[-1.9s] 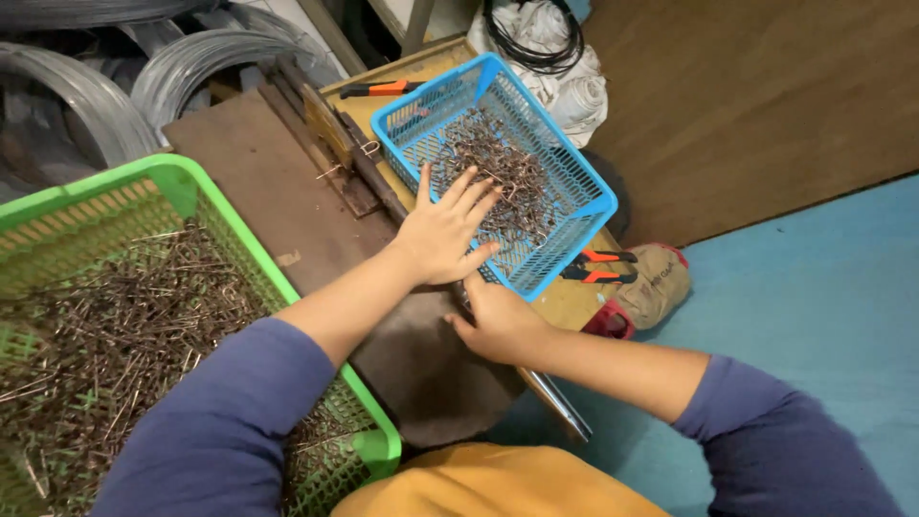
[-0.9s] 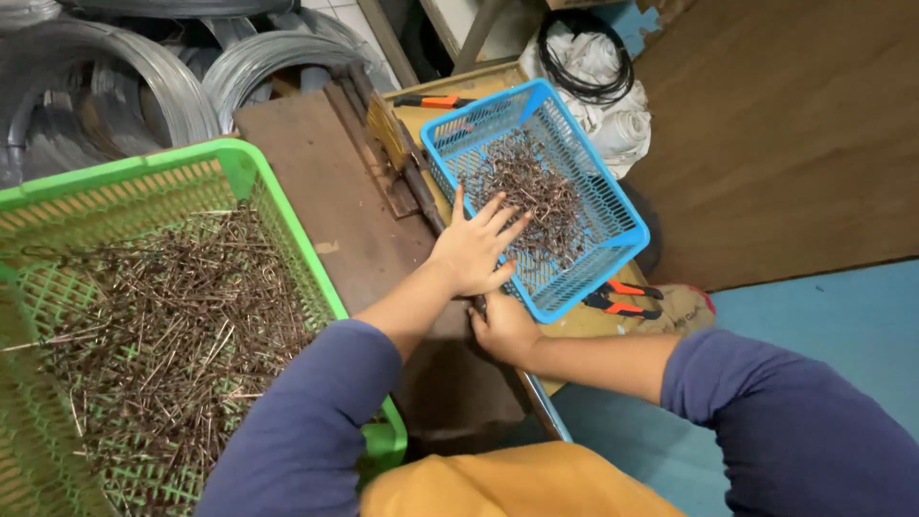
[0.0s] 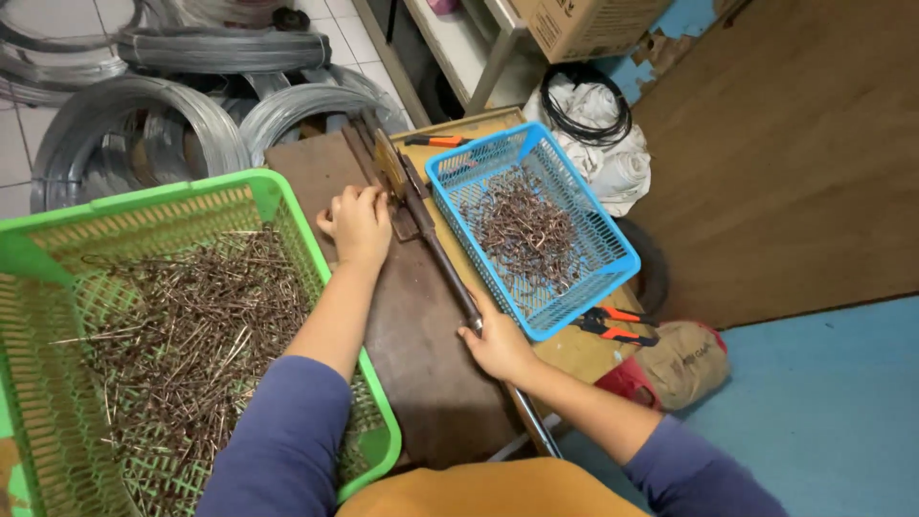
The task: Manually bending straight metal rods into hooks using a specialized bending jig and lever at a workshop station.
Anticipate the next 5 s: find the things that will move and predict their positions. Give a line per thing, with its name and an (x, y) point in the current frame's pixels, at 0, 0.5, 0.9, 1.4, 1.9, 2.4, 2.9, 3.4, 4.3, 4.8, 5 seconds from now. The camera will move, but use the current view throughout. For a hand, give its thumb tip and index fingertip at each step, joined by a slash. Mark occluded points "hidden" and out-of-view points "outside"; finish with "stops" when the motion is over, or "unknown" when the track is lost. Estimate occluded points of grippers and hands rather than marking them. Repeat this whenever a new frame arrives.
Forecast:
long steel bending lever: (457, 284) (462, 281) (485, 225) (453, 290) (457, 289) (456, 293) (455, 293) (457, 291) stops
small copper-colored metal rod: (393, 198) (392, 200) (403, 222) (379, 211) (359, 292) hidden hidden hidden hidden hidden hidden
left hand: (384, 194)/(379, 194) (382, 200)/(379, 196) (390, 222)/(390, 217) (358, 224)/(356, 223) (341, 281)/(337, 288) (403, 261)/(356, 186) (299, 336)/(241, 287) (295, 344)/(260, 306) (270, 340)/(265, 312) (265, 318)/(268, 297) (274, 326)/(275, 309)
right hand: (461, 333)/(468, 284) (467, 335)/(472, 267) (497, 269)/(485, 195) (462, 335)/(460, 282) stops

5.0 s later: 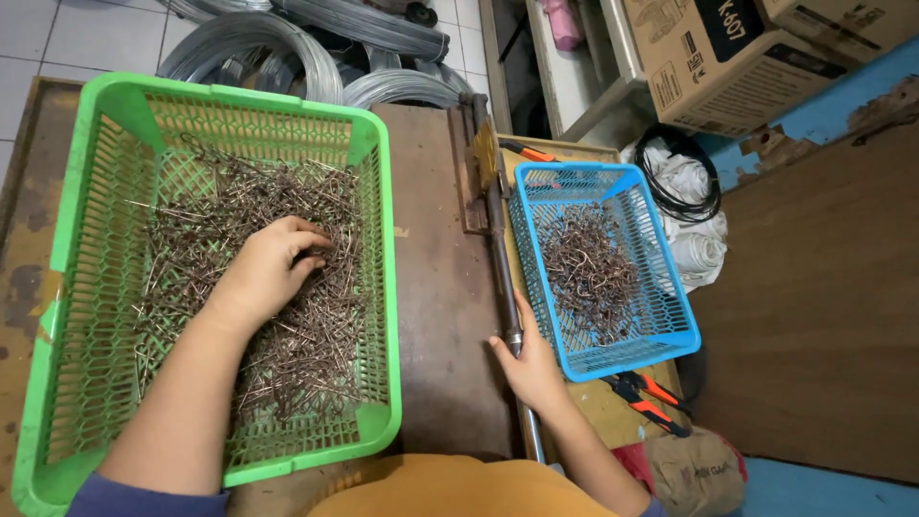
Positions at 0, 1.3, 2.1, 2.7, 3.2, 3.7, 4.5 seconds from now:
long steel bending lever: (507, 290) (506, 292) (506, 292) (504, 295) (514, 298) (568, 232) (563, 247)
small copper-colored metal rod: hidden hidden hidden (341, 245) (413, 211) (436, 178) (446, 182)
left hand: (320, 260)/(326, 245) (323, 238)/(336, 234) (318, 247)/(332, 234) (339, 253)/(340, 236) (396, 224)/(400, 211) (414, 178)/(425, 173) (439, 185)/(446, 178)
right hand: (492, 345)/(516, 291) (493, 344)/(515, 291) (493, 344)/(515, 293) (491, 342)/(515, 292) (502, 349)/(520, 287) (570, 277)/(565, 218) (560, 294)/(564, 228)

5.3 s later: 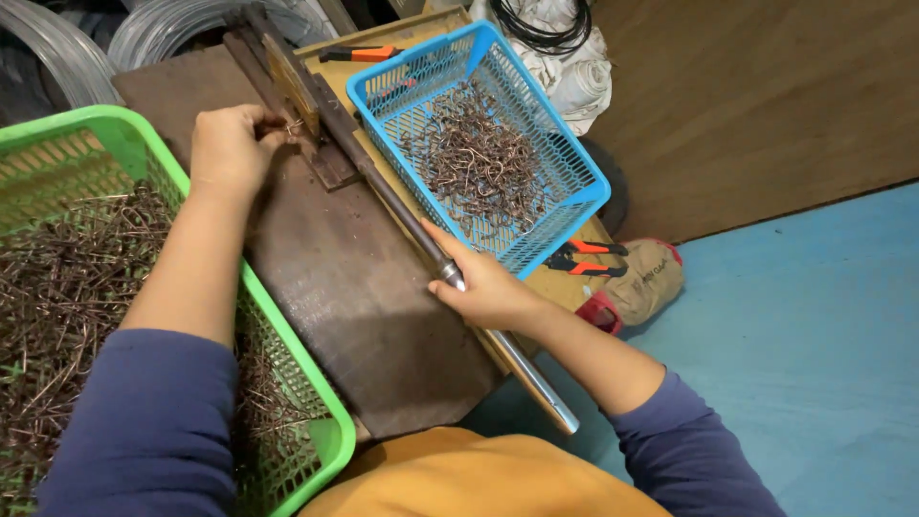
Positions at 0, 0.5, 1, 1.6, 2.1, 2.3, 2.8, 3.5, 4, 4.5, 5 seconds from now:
small copper-colored metal rod: (294, 126) (303, 129) (304, 130) (304, 128) (306, 126) (306, 127) (315, 128) stops
left hand: (280, 136)/(281, 123) (291, 135)/(292, 120) (290, 135)/(293, 120) (293, 131)/(295, 119) (293, 130)/(297, 118) (294, 135)/(298, 119) (477, 224)/(477, 162) (464, 217)/(472, 168) (470, 214)/(477, 168) (468, 211)/(476, 155) (465, 213)/(468, 154)
right hand: (437, 285)/(424, 223) (440, 277)/(425, 209) (425, 292)/(418, 229) (422, 293)/(413, 229) (423, 294)/(415, 231) (425, 293)/(417, 230) (421, 290)/(423, 245) (412, 289)/(415, 245) (422, 282)/(424, 249) (423, 282)/(424, 249) (409, 286)/(417, 241)

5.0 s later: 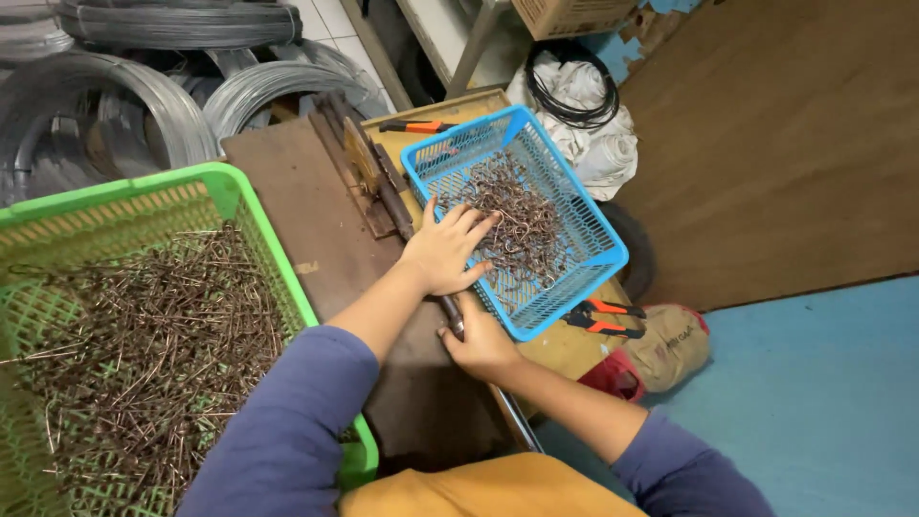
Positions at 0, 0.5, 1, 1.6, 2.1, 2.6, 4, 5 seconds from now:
small copper-colored metal rod: (369, 188) (369, 188) (369, 188) (364, 188) (361, 188) (361, 190) (353, 217) hidden
left hand: (491, 268)/(497, 216) (490, 265)/(493, 216) (486, 265)/(492, 220) (351, 168)/(325, 151) (351, 189)/(345, 191) (355, 189)/(351, 189) (322, 232)/(334, 226) (321, 309)/(250, 246)
right hand: (436, 329)/(446, 289) (437, 336)/(448, 287) (445, 329)/(449, 291) (444, 335)/(458, 271) (437, 337)/(442, 273) (445, 330)/(455, 275) (445, 332)/(444, 280) (446, 335)/(445, 282)

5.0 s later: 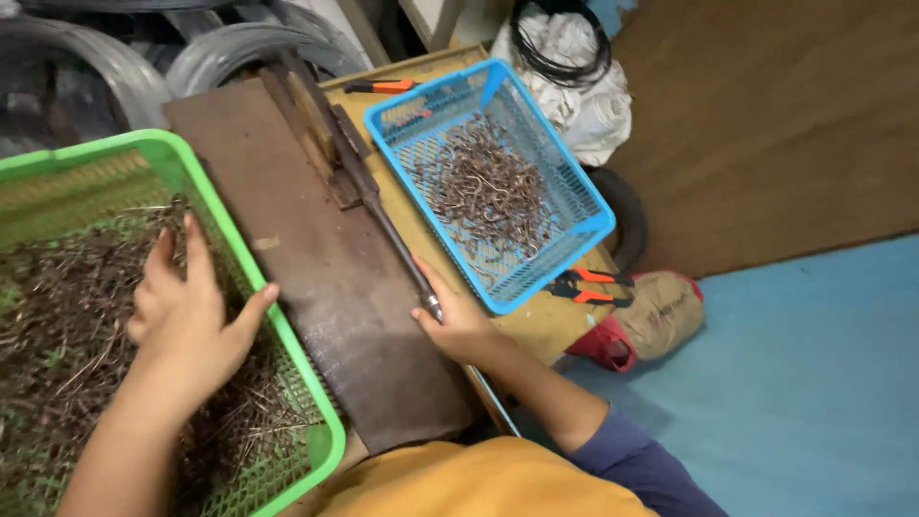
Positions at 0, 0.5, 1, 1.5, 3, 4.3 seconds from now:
left hand: (272, 287)/(188, 221) (223, 317)/(137, 279) (216, 347)/(172, 296) (187, 321)/(166, 299) (95, 289)/(108, 282) (263, 369)/(223, 292)

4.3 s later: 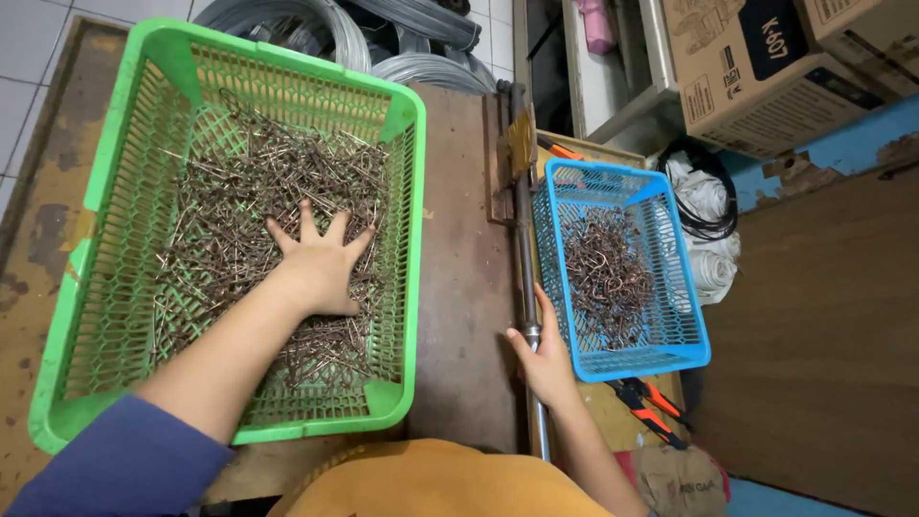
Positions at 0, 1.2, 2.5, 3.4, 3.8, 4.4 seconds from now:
small copper-colored metal rod: hidden hidden hidden (299, 189) (332, 208) (445, 171)
left hand: (360, 312)/(366, 234) (349, 297)/(359, 235) (295, 211)/(303, 166) (294, 179)/(306, 158) (327, 210)/(330, 197) (452, 169)/(444, 155)

